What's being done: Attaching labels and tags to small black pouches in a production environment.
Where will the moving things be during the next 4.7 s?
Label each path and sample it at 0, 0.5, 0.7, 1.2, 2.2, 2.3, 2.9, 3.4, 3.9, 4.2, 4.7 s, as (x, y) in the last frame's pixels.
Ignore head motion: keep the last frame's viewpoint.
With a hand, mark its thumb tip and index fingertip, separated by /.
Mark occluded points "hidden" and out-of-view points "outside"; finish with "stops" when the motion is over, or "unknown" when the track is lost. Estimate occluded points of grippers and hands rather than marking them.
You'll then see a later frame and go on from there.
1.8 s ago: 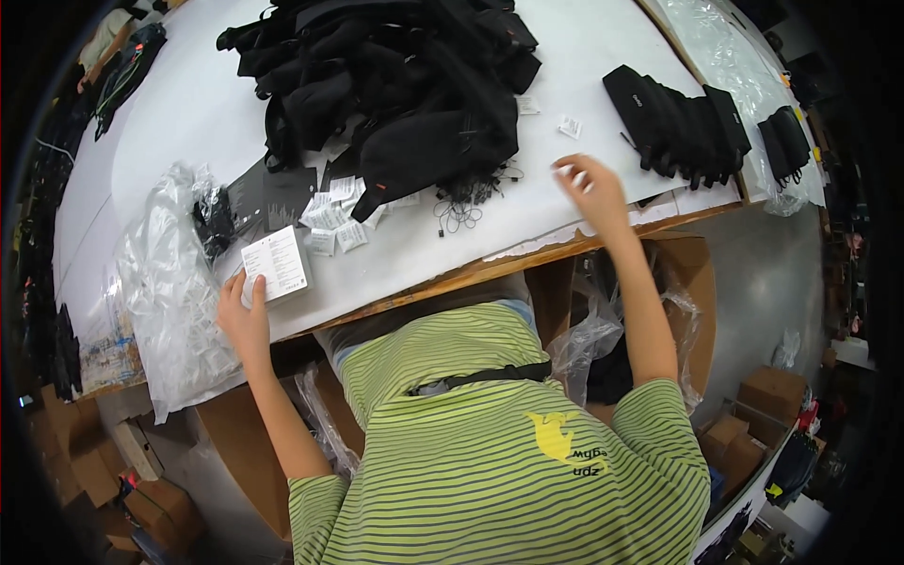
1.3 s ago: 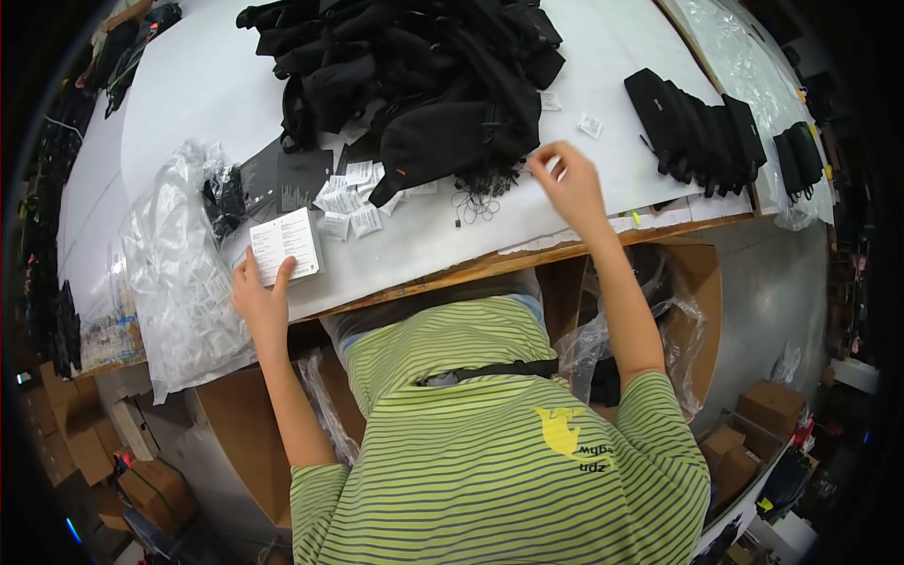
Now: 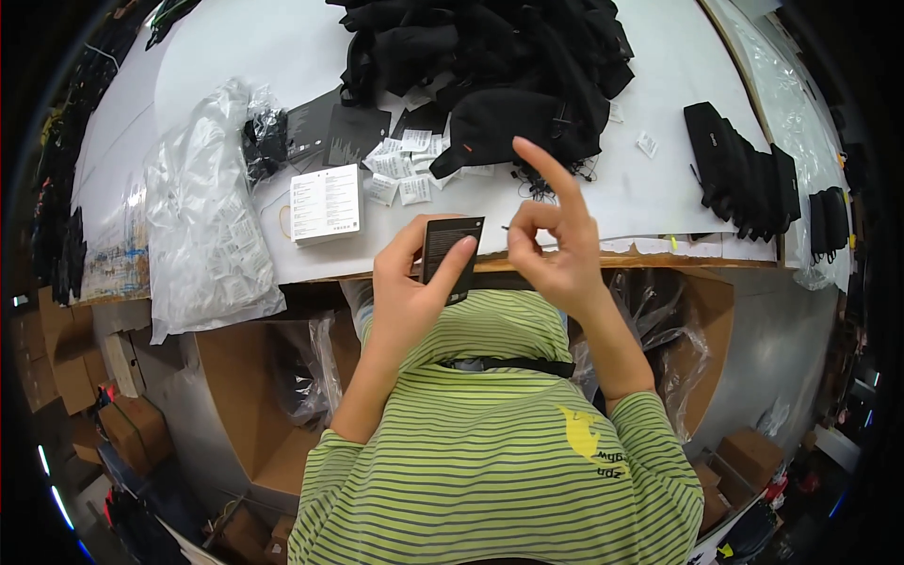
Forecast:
black and white hang tag: (449, 257) (453, 257) (461, 254) (461, 256) (457, 308) (455, 308) (482, 227) (514, 223) (498, 239) (489, 248) (492, 270)
black zippered pouch: (506, 126) (506, 126) (506, 126) (506, 126) (506, 126) (506, 126) (506, 130) (502, 171) (497, 175) (500, 174) (504, 183)
thin black tag string: (508, 229) (482, 244) hidden hidden (476, 269) (475, 269) hidden hidden hidden hidden (508, 244)
left hand: (465, 241)/(458, 234) (468, 254)/(461, 238) (456, 259)/(465, 229) (447, 263)/(467, 231) (461, 266)/(471, 269) (464, 270)/(468, 272) (459, 190)/(442, 181) (464, 238)/(466, 227) (455, 246)/(454, 237) (434, 229)/(430, 226) (488, 248)/(485, 243)
right hand: (524, 234)/(529, 138) (482, 249)/(476, 173) (484, 246)/(486, 195) (485, 243)/(493, 233) (485, 275)/(490, 264) (483, 277)/(487, 267) (497, 220)/(495, 222) (482, 240)/(484, 228) (476, 248)/(477, 236) (490, 244)/(492, 231) (527, 231)/(529, 218)

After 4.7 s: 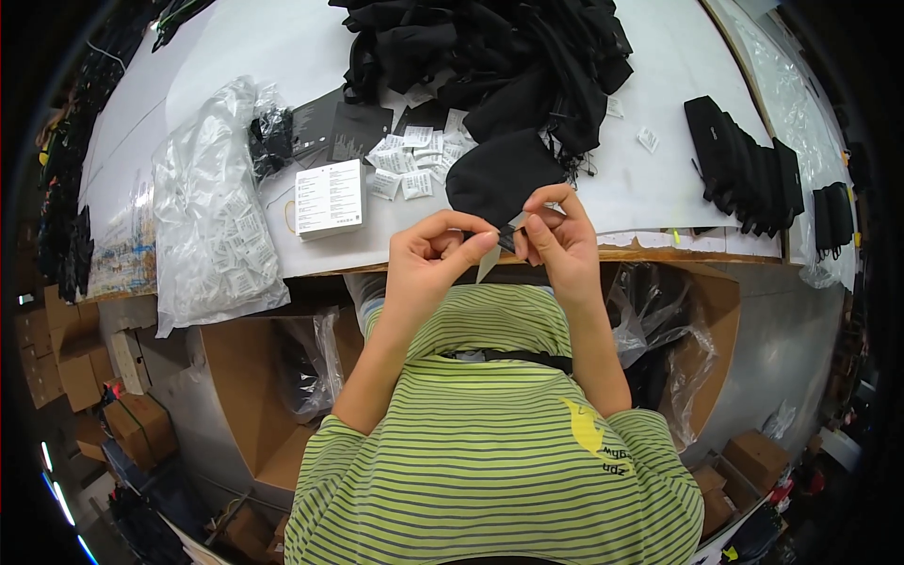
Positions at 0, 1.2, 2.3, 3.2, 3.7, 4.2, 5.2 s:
black and white hang tag: (492, 258) (483, 265) hidden hidden hidden hidden (577, 263)
black zippered pouch: (504, 174) (503, 174) (414, 239) (477, 258) (481, 283) (470, 281) (415, 269)
left hand: (488, 237)/(485, 232) (501, 245)/(495, 237) (503, 332)/(499, 322) (465, 266)/(458, 252) (477, 290)/(473, 270) (471, 285)/(466, 272) (394, 268)/(385, 254)
right hand: (526, 219)/(528, 208) (519, 232)/(516, 228) (451, 225)/(450, 213) (494, 220)/(493, 214) (490, 246)/(487, 240) (487, 245)/(482, 244) (558, 282)/(564, 228)

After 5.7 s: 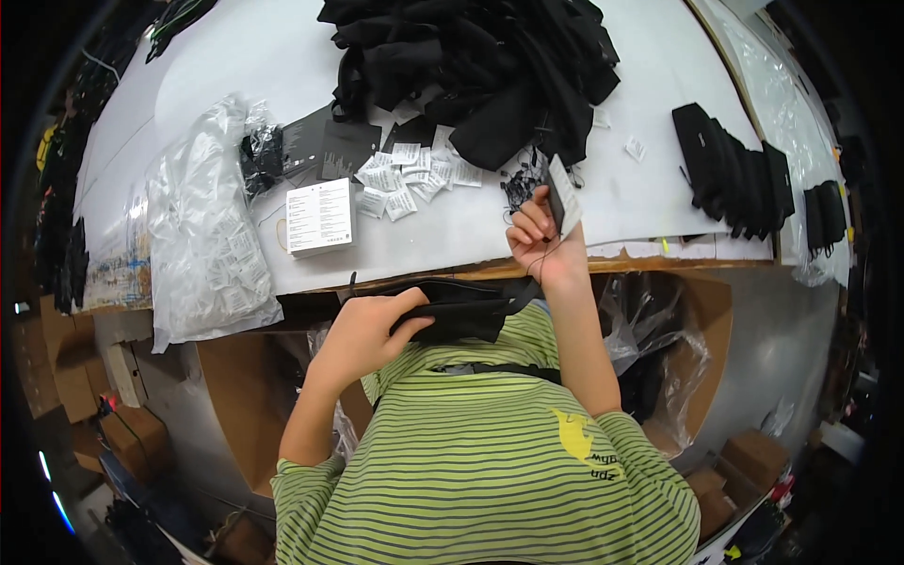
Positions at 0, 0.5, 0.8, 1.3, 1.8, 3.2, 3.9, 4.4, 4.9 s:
black and white hang tag: (562, 196) (463, 266) hidden hidden hidden hidden hidden hidden hidden
black zippered pouch: (446, 312) (452, 290) (457, 298) (458, 292) (407, 244) (392, 229) (408, 281) (512, 272) (776, 141)
left hand: (426, 324)/(418, 307) (454, 327)/(450, 306) (461, 323)/(456, 309) (407, 201)/(402, 190) (396, 248)/(379, 200) (375, 200)/(400, 190) (409, 254)/(386, 205) (412, 257)/(416, 243) (278, 212)/(273, 197)
right hand: (565, 183)/(549, 189) (480, 264)/(495, 274) (479, 323)/(495, 304) (499, 313)/(510, 297) (481, 273)/(490, 255) (494, 279)/(479, 246) (506, 269)/(502, 206) (542, 268)/(537, 241) (785, 173)/(786, 172)

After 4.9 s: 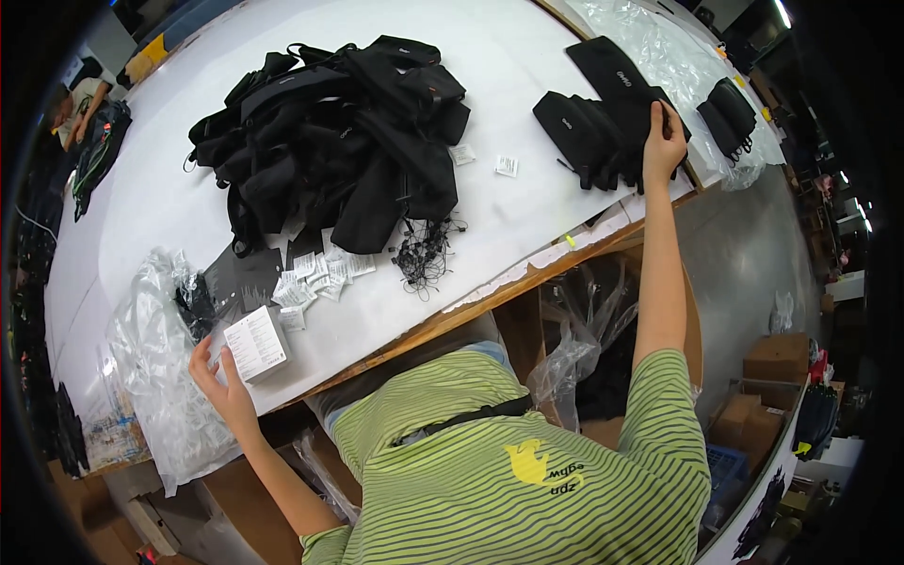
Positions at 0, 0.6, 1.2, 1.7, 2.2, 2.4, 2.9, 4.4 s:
black zippered pouch: (619, 82) (640, 114) (625, 125) stops
black and white hang tag: (256, 343) (255, 344) (246, 348) (298, 349) (317, 332) (333, 328) (350, 346) (388, 303)
thin black tag string: hidden hidden hidden (412, 273) (388, 204) (379, 269) (354, 309) hidden
left hand: (219, 352)/(212, 340) (252, 354)/(226, 348) (242, 359)/(223, 348) (309, 350)/(287, 338) (333, 339)/(309, 323) (343, 332)/(333, 320) (349, 335)/(341, 320) (311, 217)/(304, 216)
right hand: (654, 104)/(656, 102) (634, 125)/(642, 115) (451, 240)/(454, 235) (409, 272)/(414, 268) (402, 178)/(399, 180) (379, 240)/(381, 239) (362, 312)/(364, 305) (391, 298)/(394, 300)

